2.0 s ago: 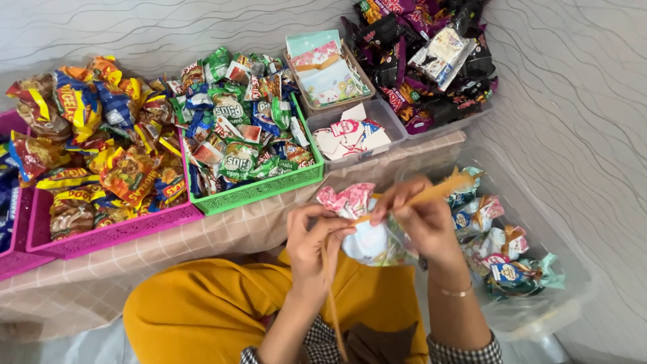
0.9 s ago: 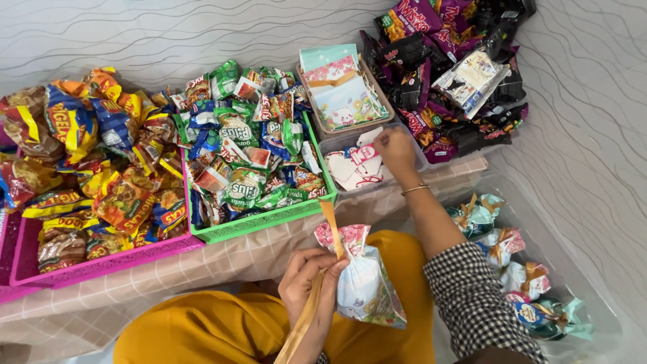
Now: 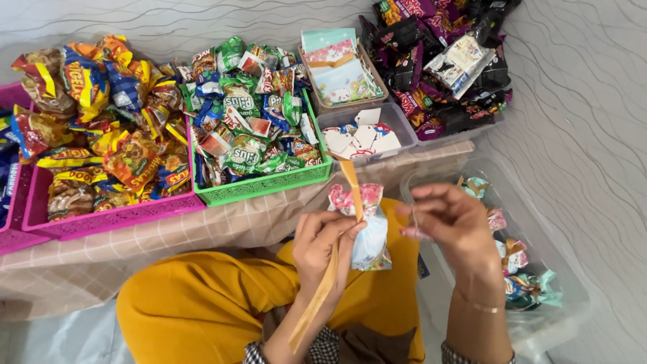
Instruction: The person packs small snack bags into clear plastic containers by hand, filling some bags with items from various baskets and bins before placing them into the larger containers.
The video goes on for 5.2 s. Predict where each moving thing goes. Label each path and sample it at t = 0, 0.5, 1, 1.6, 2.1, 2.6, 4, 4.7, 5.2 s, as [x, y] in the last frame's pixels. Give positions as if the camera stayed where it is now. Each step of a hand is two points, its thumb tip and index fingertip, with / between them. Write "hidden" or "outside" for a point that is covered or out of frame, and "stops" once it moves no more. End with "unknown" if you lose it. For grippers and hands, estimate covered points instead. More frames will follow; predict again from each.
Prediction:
filled pink and blue gift bag with gold ribbon: [366, 229] [379, 238] [386, 241] [384, 238] [386, 242] [395, 248] [391, 249] [382, 257] [374, 257]
pink Happy Birthday tag: [414, 234] hidden hidden [399, 284] [393, 285] [401, 301] [395, 290] [397, 292] [399, 294]
left hand: [363, 224]/[356, 217] [382, 239]/[379, 238] [379, 246]/[388, 253] [391, 254]/[387, 255] [395, 260]/[384, 247] [397, 261]/[397, 261] [392, 254]/[386, 244] [354, 260]/[385, 250] [321, 241]/[331, 244]
right hand: [416, 214]/[413, 194] [389, 242]/[406, 214] [401, 239]/[400, 241] [396, 246]/[405, 245] [446, 234]/[470, 236] [420, 278]/[423, 280] [398, 253]/[407, 239] [415, 250]/[429, 235] [411, 252]/[422, 245]

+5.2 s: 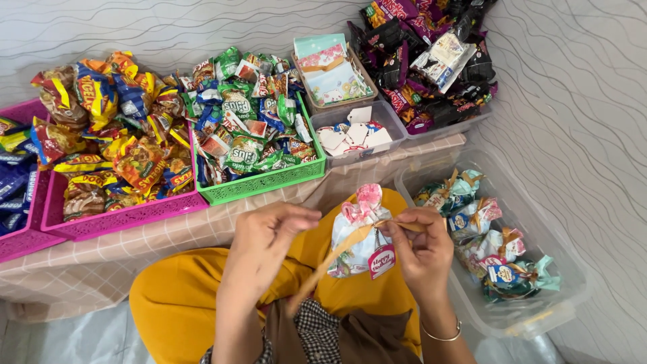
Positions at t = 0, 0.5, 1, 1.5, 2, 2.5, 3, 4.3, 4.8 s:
filled pink and blue gift bag with gold ribbon: [360, 233] [361, 226] [361, 225] [368, 228] [366, 224] [376, 228] [380, 232] [391, 211] [391, 209]
pink Happy Birthday tag: [382, 262] [366, 261] [354, 262] [359, 264] [361, 261] [369, 264] [389, 264] [384, 246] [387, 246]
left hand: [307, 213]/[318, 220] [362, 239]/[352, 234] [359, 233]/[356, 228] [367, 235]/[360, 229] [366, 228]/[362, 230] [362, 233]/[358, 235] [367, 235]/[362, 233] [395, 214]/[395, 220] [400, 217]/[401, 216]
right hand: [394, 226]/[403, 219] [384, 229]/[391, 221] [401, 240]/[401, 218] [400, 243]/[388, 230] [391, 239]/[392, 240] [406, 231]/[404, 245] [426, 225]/[425, 245] [413, 210]/[411, 207] [417, 206]/[420, 204]

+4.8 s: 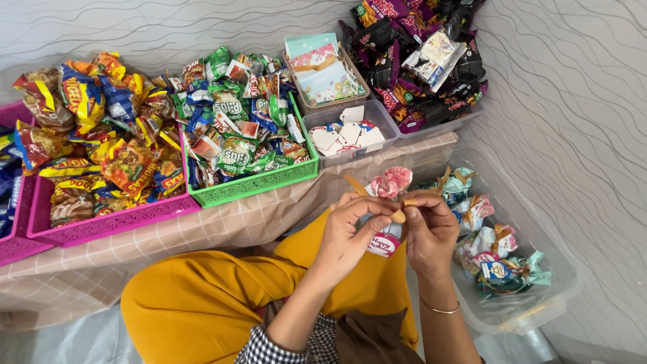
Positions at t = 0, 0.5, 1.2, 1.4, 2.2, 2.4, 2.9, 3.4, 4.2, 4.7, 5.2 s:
filled pink and blue gift bag with gold ribbon: [385, 209] [381, 210] [371, 214] [370, 214] [366, 212] [365, 212] [365, 214] [366, 214] [363, 216] stops
pink Happy Birthday tag: [381, 246] [380, 249] [370, 250] [368, 250] [365, 247] [367, 248] [368, 250] [368, 250] [364, 250] [364, 253] [360, 254]
left hand: [393, 216]/[395, 216] [388, 223]/[390, 217] [389, 227]/[375, 198] [384, 224]/[369, 217] [376, 219]/[364, 213] [377, 220]/[369, 210] [374, 215]/[375, 213] [374, 215]/[373, 207] [366, 215]/[371, 223] [354, 216]/[372, 218] [364, 222]/[363, 219]
right hand: [411, 205]/[414, 204] [400, 207]/[399, 203] [385, 227]/[382, 212] [386, 224]/[382, 216] [374, 223]/[375, 210] [378, 217]/[375, 212] [381, 212]/[381, 210] [381, 220]/[379, 212] [369, 225]/[378, 230] [378, 219]/[383, 218] [376, 218]/[379, 220]

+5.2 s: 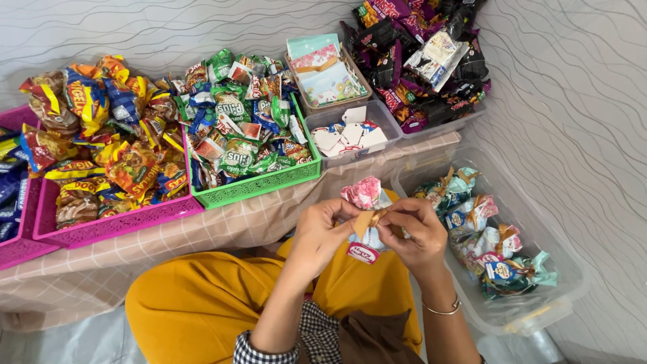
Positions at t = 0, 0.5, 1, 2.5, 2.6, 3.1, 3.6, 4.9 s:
filled pink and blue gift bag with gold ribbon: [367, 218] [368, 218] [374, 219] [454, 227] [452, 226] [430, 220] [430, 220] [463, 215]
pink Happy Birthday tag: [363, 253] [365, 251] [376, 252] [443, 239] [441, 238] hidden hidden [454, 206]
left hand: [367, 221]/[366, 218] [347, 209]/[346, 210] [339, 204]/[344, 207] [399, 209]/[401, 226] [398, 209]/[400, 226] [382, 199]/[385, 217] [319, 142]/[319, 144] [334, 159]/[333, 155]
right hand: [379, 217]/[383, 219] [390, 222]/[398, 224] [397, 229]/[403, 228] [456, 223]/[478, 218] [454, 222]/[478, 218] [466, 190]/[501, 177] [448, 219]/[444, 202] [439, 235]/[457, 220]

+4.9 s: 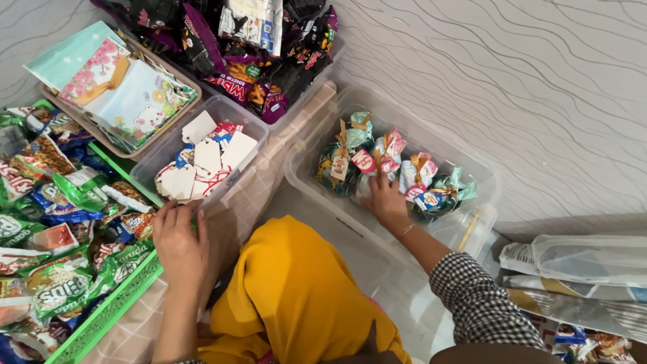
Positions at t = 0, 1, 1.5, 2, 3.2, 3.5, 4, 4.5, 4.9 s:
empty pink and blue cartoon gift bag: [126, 94] [126, 94] [126, 94] [129, 97] [149, 288] [178, 349] outside outside outside
left hand: [201, 212]/[197, 207] [201, 211]/[199, 204] [193, 215]/[191, 208] [197, 214]/[196, 208] [91, 288]/[153, 230] outside/[79, 314] outside outside outside
right hand: [364, 201]/[373, 177] [371, 197]/[383, 171] [204, 107]/[209, 96] [182, 98]/[186, 90] [245, 227]/[221, 247] [290, 266]/[284, 271] [258, 330]/[246, 321] outside outside

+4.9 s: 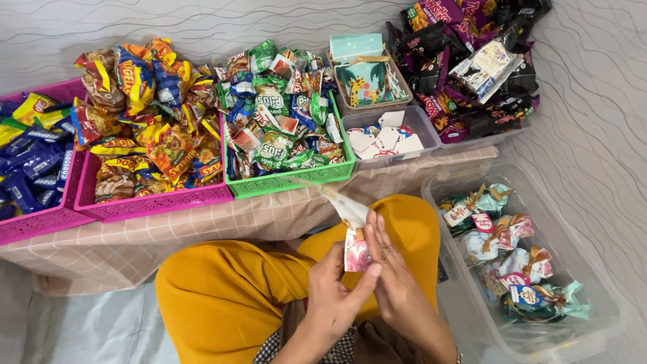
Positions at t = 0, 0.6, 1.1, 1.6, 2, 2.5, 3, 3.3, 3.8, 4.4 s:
empty pink and blue cartoon gift bag: [350, 222] [327, 258] [350, 247] [348, 243] [351, 252] [368, 242] [404, 176] [421, 136] [417, 113] [416, 105]
black and purple Twistko snack packet: [433, 72] [433, 72] [433, 72] [433, 72] [433, 72] [433, 72] [433, 72] [433, 72] [434, 74] [450, 67]
left hand: [376, 265]/[362, 264] [372, 265]/[353, 275] [372, 263]/[372, 263] [376, 270]/[372, 276] [380, 276]/[369, 277] [358, 261]/[352, 262] [399, 213]/[415, 196] [408, 138]/[417, 125] [394, 119]/[409, 93] [388, 110]/[410, 77]
right hand: [366, 271]/[367, 228] [358, 300]/[365, 244] [370, 287]/[373, 242] [374, 282]/[364, 249] [368, 286]/[354, 265] [416, 244]/[407, 246] [427, 202]/[431, 175] [455, 158]/[460, 145] [430, 83]/[453, 56] [451, 73]/[466, 51]

